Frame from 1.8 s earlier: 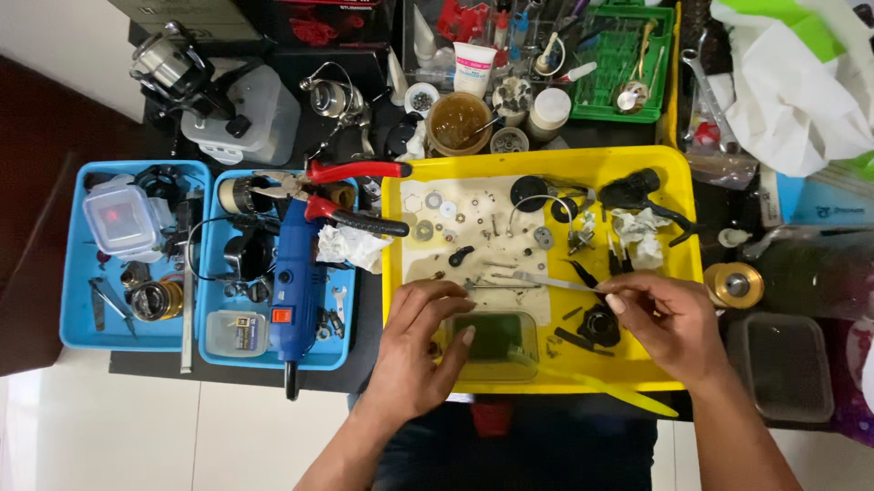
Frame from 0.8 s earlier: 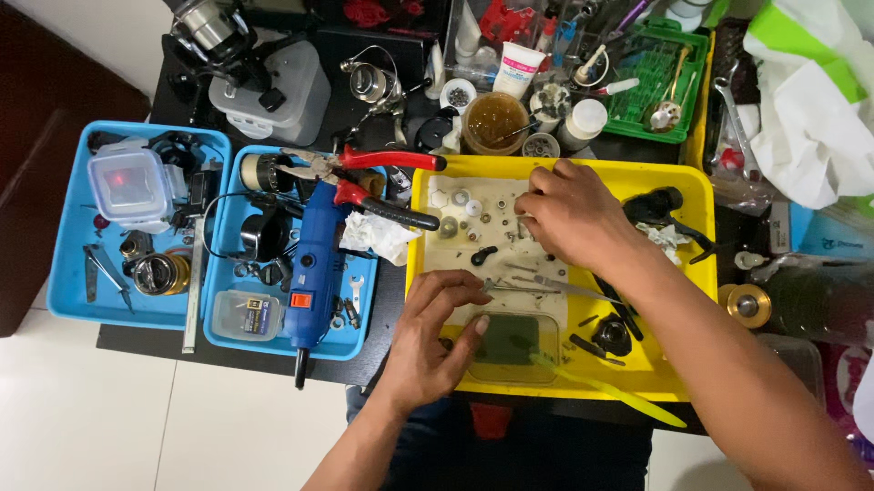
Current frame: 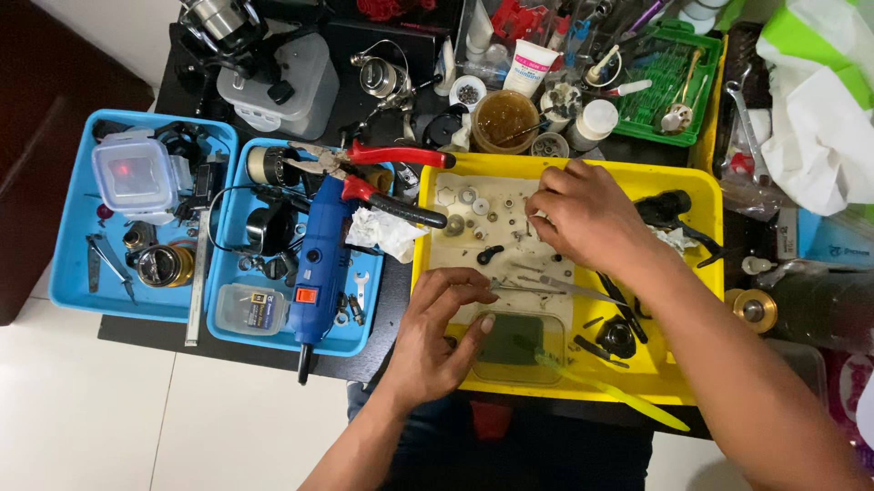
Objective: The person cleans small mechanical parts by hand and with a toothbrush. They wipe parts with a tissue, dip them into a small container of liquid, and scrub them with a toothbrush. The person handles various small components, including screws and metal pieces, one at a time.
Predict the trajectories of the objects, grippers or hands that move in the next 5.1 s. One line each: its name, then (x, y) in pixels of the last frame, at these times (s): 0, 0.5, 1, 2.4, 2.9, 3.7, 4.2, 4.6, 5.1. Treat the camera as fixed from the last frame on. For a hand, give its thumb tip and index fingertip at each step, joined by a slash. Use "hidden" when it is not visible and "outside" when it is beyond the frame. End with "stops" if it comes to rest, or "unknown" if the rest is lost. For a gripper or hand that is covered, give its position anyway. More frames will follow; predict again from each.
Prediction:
yellow-green toothbrush: (612, 390) (612, 390) hidden (597, 381) (606, 392) (546, 360) stops
small metal pin: (530, 226) (525, 307) hidden hidden hidden hidden hidden hidden hidden
left hand: (487, 318)/(493, 300) (536, 344)/(513, 322) (512, 353)/(506, 349) (499, 357)/(493, 351) (504, 336)/(506, 339) (496, 328)/(490, 327) (492, 323)/(490, 314) (489, 331)/(485, 322) (489, 338)/(484, 338)
right hand: (528, 214)/(531, 209) (531, 306)/(532, 292) (538, 345)/(537, 326) (607, 409)/(618, 401) (628, 419)/(622, 390) (576, 398)/(553, 361) (570, 398)/(551, 361) (569, 406)/(555, 377) (559, 398)/(558, 381)

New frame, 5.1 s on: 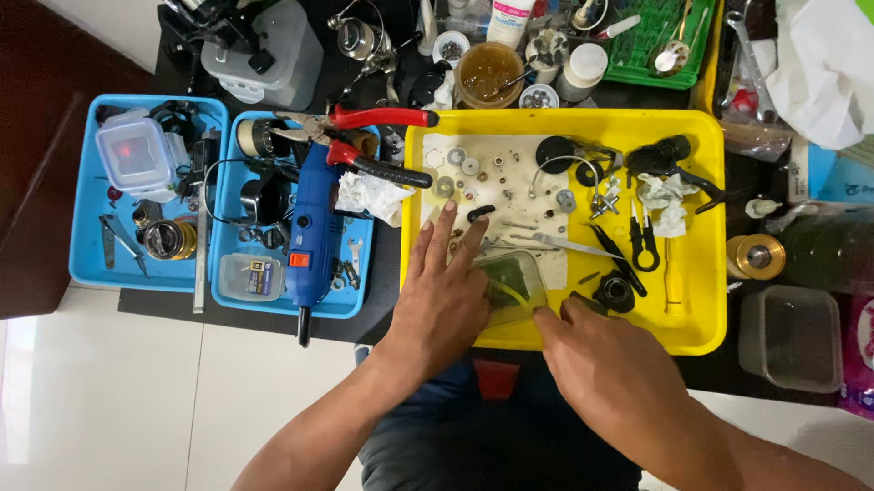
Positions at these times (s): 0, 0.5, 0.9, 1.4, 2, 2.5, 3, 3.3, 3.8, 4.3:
yellow-green toothbrush: (537, 311) (536, 310) (535, 310) (556, 314) (534, 296) (525, 307) (533, 291) (522, 285) (554, 312) (544, 316)
left hand: (478, 293)/(474, 293) (484, 286)/(473, 301) (480, 289)/(474, 298) (476, 290)/(463, 302) (504, 309)/(498, 300) (504, 330)/(505, 316) (507, 326)/(503, 322) (496, 318)/(495, 315) (467, 297)/(459, 295) (473, 298)/(470, 300)
right hand: (551, 349)/(550, 333) (553, 350)/(549, 330) (558, 353)/(548, 329) (565, 338)/(556, 313) (519, 309)/(547, 335) (517, 334)/(518, 343) (516, 315)/(513, 313) (509, 310)/(514, 313) (567, 334)/(558, 308) (554, 345)/(543, 311)

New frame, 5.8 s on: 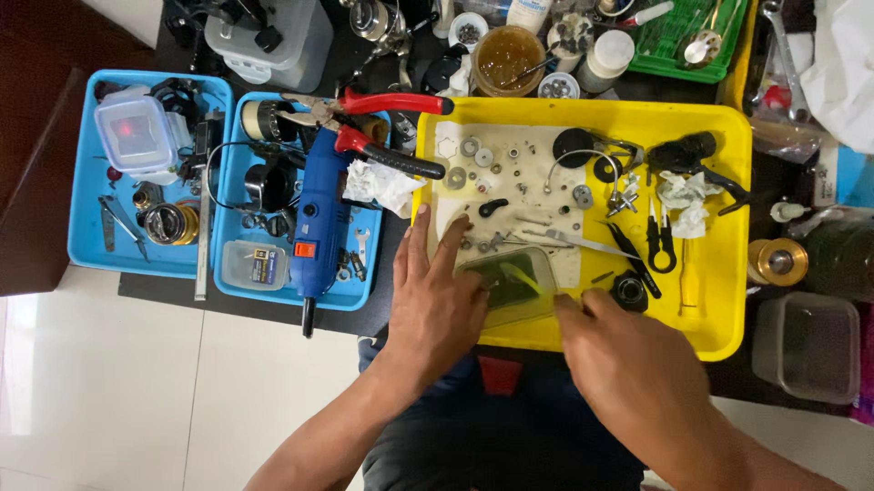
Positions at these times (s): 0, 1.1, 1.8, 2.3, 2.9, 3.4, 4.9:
yellow-green toothbrush: (556, 303) (545, 311) (554, 323) (548, 320) stops
right hand: (578, 343)/(561, 305) (567, 347)/(556, 321) (559, 358)/(553, 314) (556, 354)/(551, 313) stops

